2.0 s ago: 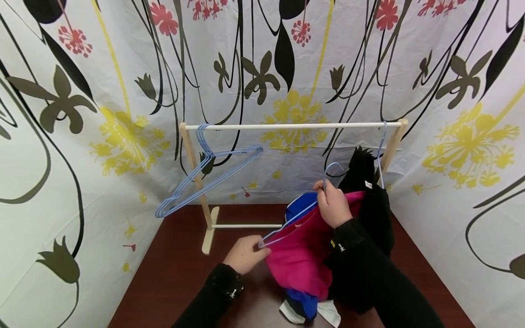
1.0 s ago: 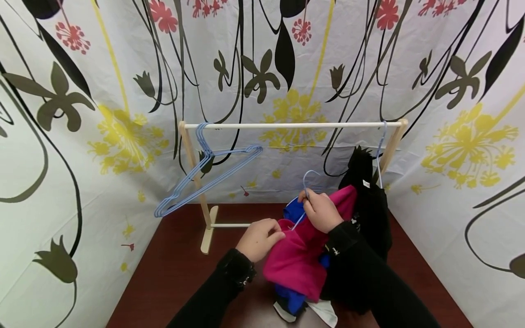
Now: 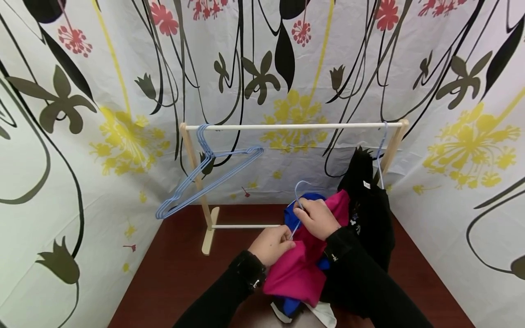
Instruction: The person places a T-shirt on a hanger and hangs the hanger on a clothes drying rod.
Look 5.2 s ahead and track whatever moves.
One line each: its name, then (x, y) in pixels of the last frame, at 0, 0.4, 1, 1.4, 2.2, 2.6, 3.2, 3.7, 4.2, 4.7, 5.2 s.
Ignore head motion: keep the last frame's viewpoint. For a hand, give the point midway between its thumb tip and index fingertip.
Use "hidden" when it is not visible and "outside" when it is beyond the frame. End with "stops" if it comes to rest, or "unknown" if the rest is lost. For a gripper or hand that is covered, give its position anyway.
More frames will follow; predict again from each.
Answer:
pink sleeveless top: (302, 260) (301, 261) (305, 261) (313, 263) (329, 252) (336, 247) (347, 232) (347, 221) (351, 220) (353, 229) (348, 221)
light blue wire hanger: (300, 220) (302, 218) (304, 219) (312, 219) (338, 213) (340, 196) (351, 168) (358, 163) (362, 167) (357, 169) (357, 169)
left hand: (295, 244) (293, 247) (295, 249) (306, 248) (343, 278) (341, 250) (353, 223) (356, 209) (368, 221) (360, 234) (318, 242)
right hand: (299, 210) (318, 204) (328, 198) (321, 208) (335, 200) (345, 187) (353, 165) (357, 162) (362, 172) (368, 188) (331, 228)

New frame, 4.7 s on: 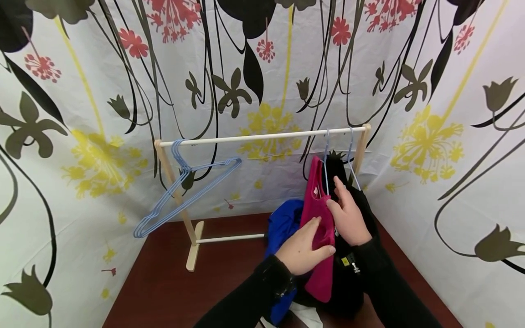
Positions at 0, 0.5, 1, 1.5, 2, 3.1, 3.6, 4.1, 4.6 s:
pink sleeveless top: (319, 226) (304, 213) stops
light blue wire hanger: hidden hidden hidden hidden (195, 182) (204, 181) (205, 178) (202, 180) (215, 203)
left hand: (330, 231) (293, 244) (243, 248) (186, 223) (177, 210) (179, 214) (187, 211) (187, 215) (200, 240)
right hand: (335, 188) (301, 228) (288, 245) (300, 251) (301, 252) (301, 256) stops

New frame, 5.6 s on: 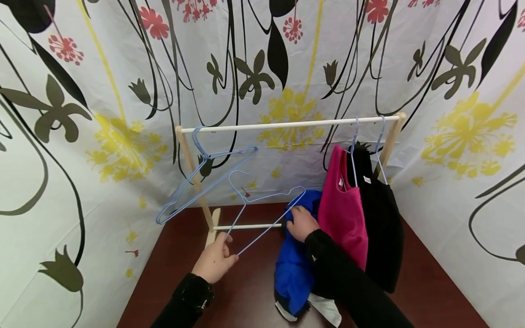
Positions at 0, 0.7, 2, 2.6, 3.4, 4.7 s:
light blue wire hanger: (257, 214) (259, 217) (261, 217) (266, 216) (267, 215) (285, 213)
left hand: (237, 251) (239, 252) (239, 252) (244, 249) (245, 248) (264, 242)
right hand: (293, 215) (299, 205) (312, 189) (310, 195) (304, 191) (286, 208)

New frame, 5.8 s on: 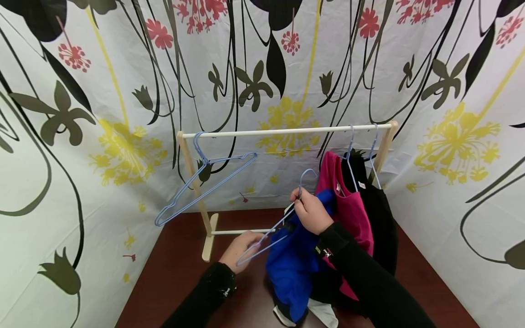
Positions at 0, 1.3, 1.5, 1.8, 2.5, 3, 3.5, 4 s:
blue sleeveless top: (294, 257) (287, 260) (285, 260) (284, 261) (279, 263) stops
left hand: (265, 241) (252, 260) (248, 259) (249, 256) (272, 245) (280, 237) (268, 249) (263, 246)
right hand: (297, 201) (310, 199) (310, 199) (309, 202) (293, 210) (291, 212) (290, 212) (306, 210)

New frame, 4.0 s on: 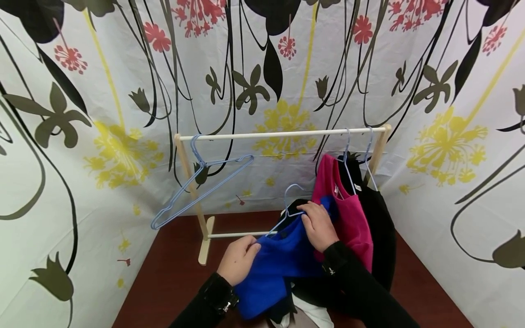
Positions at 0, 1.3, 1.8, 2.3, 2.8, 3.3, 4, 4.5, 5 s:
blue sleeveless top: (277, 262) (295, 249) (304, 231) (314, 217) (323, 215) (319, 222) (322, 216) stops
light blue wire hanger: (288, 219) (299, 198) (310, 172) (319, 162) (325, 165) stops
left hand: (261, 249) (296, 249) (310, 221) (319, 202) (330, 206) (326, 220) (261, 239) (199, 224) (181, 207)
right hand: (303, 212) (301, 202) (314, 175) (322, 164) (330, 170) (335, 179) (294, 235) (309, 251) (310, 254)

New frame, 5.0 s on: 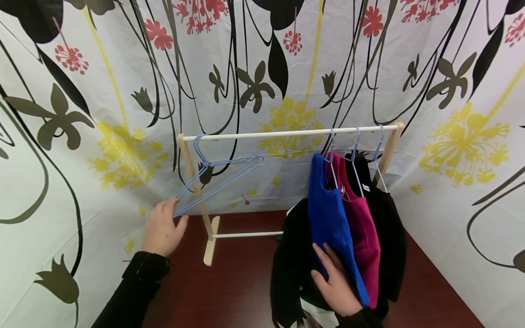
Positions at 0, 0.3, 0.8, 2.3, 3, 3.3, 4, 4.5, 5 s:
light blue wire hanger: (213, 178) (215, 177) (221, 176) (222, 192) (245, 220) (243, 220) (252, 227) (255, 231) (254, 234)
left hand: (184, 209) (182, 205) (191, 206) (215, 225) (229, 256) (231, 255) (239, 261) (242, 264) (239, 266)
right hand: (317, 258) (318, 258) (317, 259) (316, 258) (287, 251) (271, 236) (295, 221) (306, 229) (309, 223)

